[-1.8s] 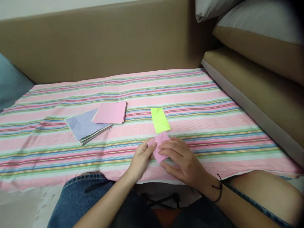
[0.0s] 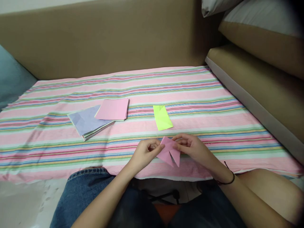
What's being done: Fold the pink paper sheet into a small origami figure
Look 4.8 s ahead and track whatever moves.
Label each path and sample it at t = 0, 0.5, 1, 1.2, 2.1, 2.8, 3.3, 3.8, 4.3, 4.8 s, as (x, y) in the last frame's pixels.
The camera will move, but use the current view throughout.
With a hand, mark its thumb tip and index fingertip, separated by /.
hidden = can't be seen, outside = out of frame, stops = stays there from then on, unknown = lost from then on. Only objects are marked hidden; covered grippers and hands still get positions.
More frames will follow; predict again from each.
folded pink origami paper: (169, 151) (169, 145) (170, 146) (169, 147) (166, 145) (166, 146) (168, 144) (167, 143) (168, 146) (167, 149)
left hand: (165, 145)/(161, 153) (161, 141)/(162, 135) (163, 143)/(166, 141) (164, 144)/(167, 138) (166, 146)/(165, 139) (163, 142)/(166, 140) (168, 155)/(168, 134) (166, 147)/(164, 135) (163, 142)/(160, 137) (162, 142)/(159, 138)
right hand: (174, 144)/(171, 141) (176, 140)/(171, 135) (177, 140)/(171, 134) (177, 141)/(170, 136) (175, 144)/(171, 140) (177, 141)/(173, 140) (178, 142)/(175, 140) (177, 141)/(173, 136) (175, 143)/(171, 138) (175, 144)/(171, 139)

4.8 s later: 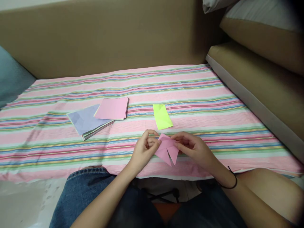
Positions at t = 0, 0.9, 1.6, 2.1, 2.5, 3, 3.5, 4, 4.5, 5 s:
folded pink origami paper: (167, 148) (172, 156) (168, 140) (168, 145) (168, 143) (165, 144) (166, 145) (166, 145) (166, 147) (167, 144)
left hand: (162, 141)/(158, 137) (167, 144)/(160, 151) (162, 140)/(156, 144) (166, 143)/(165, 148) (166, 143)/(166, 143) (164, 141)/(163, 137) (166, 146)/(166, 140) (160, 144)/(165, 144) (170, 161)/(167, 153) (172, 161)/(172, 148)
right hand: (175, 143)/(171, 139) (171, 145)/(171, 147) (173, 145)/(169, 137) (174, 142)/(171, 141) (176, 141)/(172, 139) (176, 145)/(170, 143) (175, 145)/(169, 141) (179, 147)/(173, 146) (174, 146)/(171, 149) (171, 140)/(173, 142)

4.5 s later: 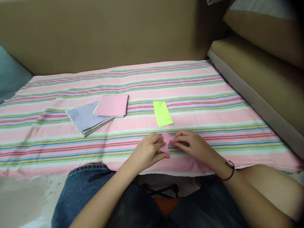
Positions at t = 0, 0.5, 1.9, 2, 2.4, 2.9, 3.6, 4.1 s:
folded pink origami paper: (166, 144) (166, 141) (164, 146) (165, 146) (170, 146) (172, 141) (170, 146) (172, 149)
left hand: (169, 157)/(167, 150) (172, 158)/(172, 145) (165, 142)/(168, 139) (166, 142)/(166, 140) (169, 145)/(166, 144) (167, 143)/(165, 145) (170, 150)/(163, 158) (171, 150)/(169, 150)
right hand: (174, 143)/(171, 146) (171, 137)/(173, 139) (175, 142)/(167, 139) (176, 140)/(168, 140) (171, 140)/(170, 134) (170, 148)/(168, 142) (169, 154)/(168, 150) (171, 150)/(170, 149)

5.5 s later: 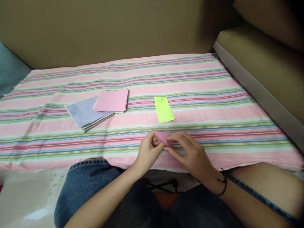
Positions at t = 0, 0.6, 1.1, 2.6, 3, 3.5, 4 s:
folded pink origami paper: (164, 139) (168, 137) (168, 140) (166, 142) (168, 142) (170, 144) (171, 147)
left hand: (167, 143)/(164, 139) (163, 142)/(165, 129) (165, 141)/(167, 129) (167, 144)/(165, 141) (173, 145)/(170, 143) (173, 145)/(171, 143) (170, 142)/(167, 142)
right hand: (169, 146)/(167, 142) (175, 139)/(171, 135) (172, 139)/(169, 136) (170, 140)/(167, 139) (174, 141)/(172, 137) (176, 140)/(172, 137) (171, 147)/(168, 141)

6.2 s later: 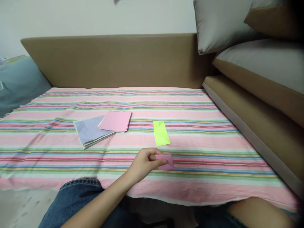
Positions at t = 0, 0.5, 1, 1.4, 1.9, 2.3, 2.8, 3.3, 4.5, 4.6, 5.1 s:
folded pink origami paper: (165, 162) (172, 149) (162, 151) (165, 150) (166, 152) (164, 152) (170, 154) (168, 155) (166, 159) stops
left hand: (169, 161)/(164, 163) (175, 148)/(172, 149) (166, 150)/(161, 149) (165, 145)/(164, 149) (164, 146)/(168, 147) (162, 147)/(160, 149) (169, 162)/(166, 158) (166, 156)/(164, 165) (166, 162)/(165, 155) (164, 165)/(165, 157) (165, 166)/(166, 163)

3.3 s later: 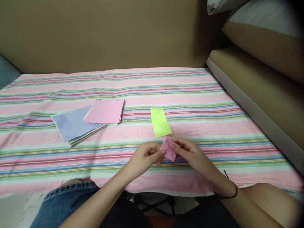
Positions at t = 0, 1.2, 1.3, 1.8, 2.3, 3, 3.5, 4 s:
left hand: (167, 151)/(164, 160) (167, 156)/(165, 148) (165, 159)/(166, 150) (166, 160)/(167, 156) (166, 155)/(169, 156) (164, 156)/(169, 158) stops
right hand: (171, 145)/(165, 144) (171, 158)/(164, 145) (172, 159)/(163, 147) (175, 155)/(168, 156) (175, 152)/(171, 156) (175, 156)/(172, 159) (172, 158)/(170, 154) (173, 156)/(166, 149)

